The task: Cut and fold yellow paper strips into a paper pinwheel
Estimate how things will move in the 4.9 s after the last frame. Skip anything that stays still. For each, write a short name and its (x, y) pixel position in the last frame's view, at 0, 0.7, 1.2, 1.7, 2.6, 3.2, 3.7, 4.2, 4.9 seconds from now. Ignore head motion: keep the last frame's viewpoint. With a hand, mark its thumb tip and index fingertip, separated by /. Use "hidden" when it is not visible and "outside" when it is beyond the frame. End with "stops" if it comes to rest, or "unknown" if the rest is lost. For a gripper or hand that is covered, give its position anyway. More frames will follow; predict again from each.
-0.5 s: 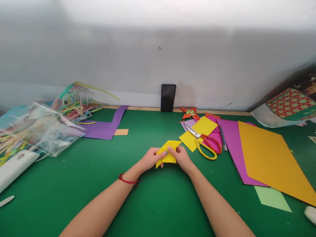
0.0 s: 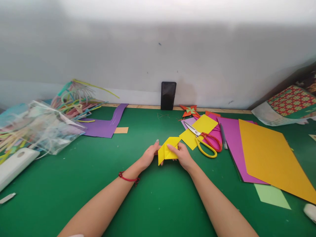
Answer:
folded yellow paper pinwheel: (168, 149) (168, 150) (167, 151) (174, 137) (166, 140) (170, 143) (170, 144) (169, 142) (167, 142)
left hand: (160, 141)/(165, 159) (168, 149)/(168, 152) (166, 146)/(166, 154) (157, 137)/(166, 144) (166, 144)/(164, 148) (169, 153)/(168, 147) (169, 155)/(168, 150) (166, 147)/(162, 149) (165, 144)/(157, 144)
right hand: (167, 145)/(167, 147) (169, 143)/(166, 146) (167, 145)/(166, 149) (174, 143)/(176, 138) (174, 140)/(170, 143) (170, 141)/(171, 144) (168, 145)/(168, 146) (165, 145)/(166, 144) (165, 145)/(164, 146)

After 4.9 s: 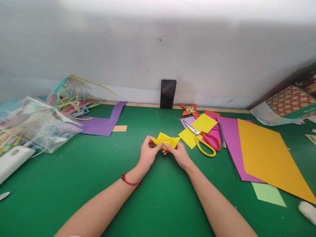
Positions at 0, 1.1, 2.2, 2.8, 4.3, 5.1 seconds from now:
folded yellow paper pinwheel: (167, 141) (167, 139) (169, 137) (170, 139) (173, 137) (168, 141)
left hand: (164, 143)/(156, 143) (161, 139)/(162, 141) (165, 142)/(166, 140) (166, 142)/(167, 142) (167, 148)/(169, 138) (162, 140)/(162, 136)
right hand: (165, 144)/(163, 144) (165, 144)/(166, 144) (167, 141)/(168, 140) (167, 142)/(170, 144) (169, 143)/(167, 135) (173, 138)/(164, 138)

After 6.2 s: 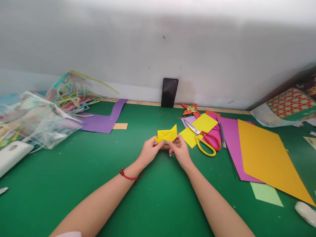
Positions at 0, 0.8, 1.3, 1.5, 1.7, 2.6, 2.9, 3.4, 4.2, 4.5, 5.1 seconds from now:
left hand: (166, 142)/(165, 140) (162, 138)/(165, 149) (169, 144)/(165, 147) (168, 144)/(163, 157) (167, 144)/(164, 159) (157, 137)/(167, 155) (163, 140)/(166, 148) (166, 144)/(163, 149) (163, 138)/(163, 139) (166, 140)/(165, 137) (162, 138)/(164, 136)
right hand: (168, 140)/(172, 139) (169, 140)/(169, 142) (168, 141)/(168, 144) (167, 142)/(168, 146) (166, 145)/(167, 146) (166, 144)/(168, 146) (171, 139)/(170, 142) (167, 143)/(166, 141) (168, 143)/(168, 138) (175, 140)/(174, 138) (170, 145)/(170, 139)

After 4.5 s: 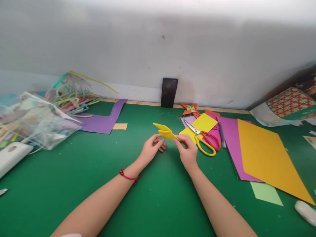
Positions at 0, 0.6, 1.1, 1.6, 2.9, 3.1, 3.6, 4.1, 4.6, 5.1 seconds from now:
folded yellow paper pinwheel: (165, 132) (161, 137) (164, 139) (168, 143) (168, 154) (167, 157) (168, 156) (169, 152) (169, 152) (172, 141)
left hand: (166, 140)/(165, 137) (162, 138)/(163, 136) (164, 139)/(162, 130) (169, 146)/(169, 146) (171, 154)/(169, 155) (167, 156)/(169, 157) (169, 158)/(172, 156) (170, 156)/(168, 155) (171, 152)/(169, 154) (168, 143)/(169, 138)
right hand: (175, 139)/(173, 137) (170, 145)/(170, 139) (174, 144)/(174, 143) (176, 136)/(177, 136) (168, 146)/(175, 146) (171, 157)/(171, 151) (170, 153)/(174, 154) (168, 146)/(174, 145) (169, 146)/(174, 144) (177, 135)/(182, 134)

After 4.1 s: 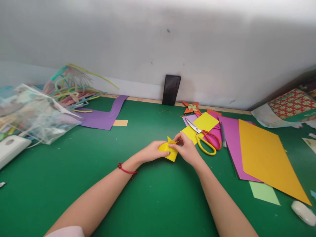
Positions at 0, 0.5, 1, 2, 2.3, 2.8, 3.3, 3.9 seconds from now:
folded yellow paper pinwheel: (169, 150) (169, 150) (173, 139) (165, 142) (165, 141) (165, 140) (165, 140) (172, 144)
left hand: (170, 154)/(169, 153) (172, 150)/(169, 152) (169, 141)/(170, 136) (173, 145)/(173, 148) (173, 143)/(172, 147) (168, 136)/(171, 145) (168, 136)/(169, 142) (169, 139)/(170, 139)
right hand: (169, 144)/(175, 143) (170, 144)/(175, 142) (178, 133)/(183, 133) (173, 136)/(175, 145) (178, 136)/(175, 144) (176, 138)/(176, 140) (173, 145)/(171, 148) (174, 144)/(179, 147)

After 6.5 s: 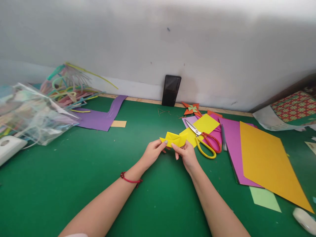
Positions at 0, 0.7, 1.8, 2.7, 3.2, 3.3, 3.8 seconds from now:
left hand: (169, 141)/(170, 148) (161, 136)/(165, 132) (164, 138)/(161, 137) (171, 146)/(172, 139) (173, 148)/(173, 141) (173, 148)/(173, 140) (169, 142)/(166, 136)
right hand: (171, 144)/(173, 142) (174, 143)/(172, 138) (174, 147)/(170, 144) (179, 137)/(180, 142) (181, 137)/(184, 140) (181, 136)/(184, 140) (182, 138)/(176, 132)

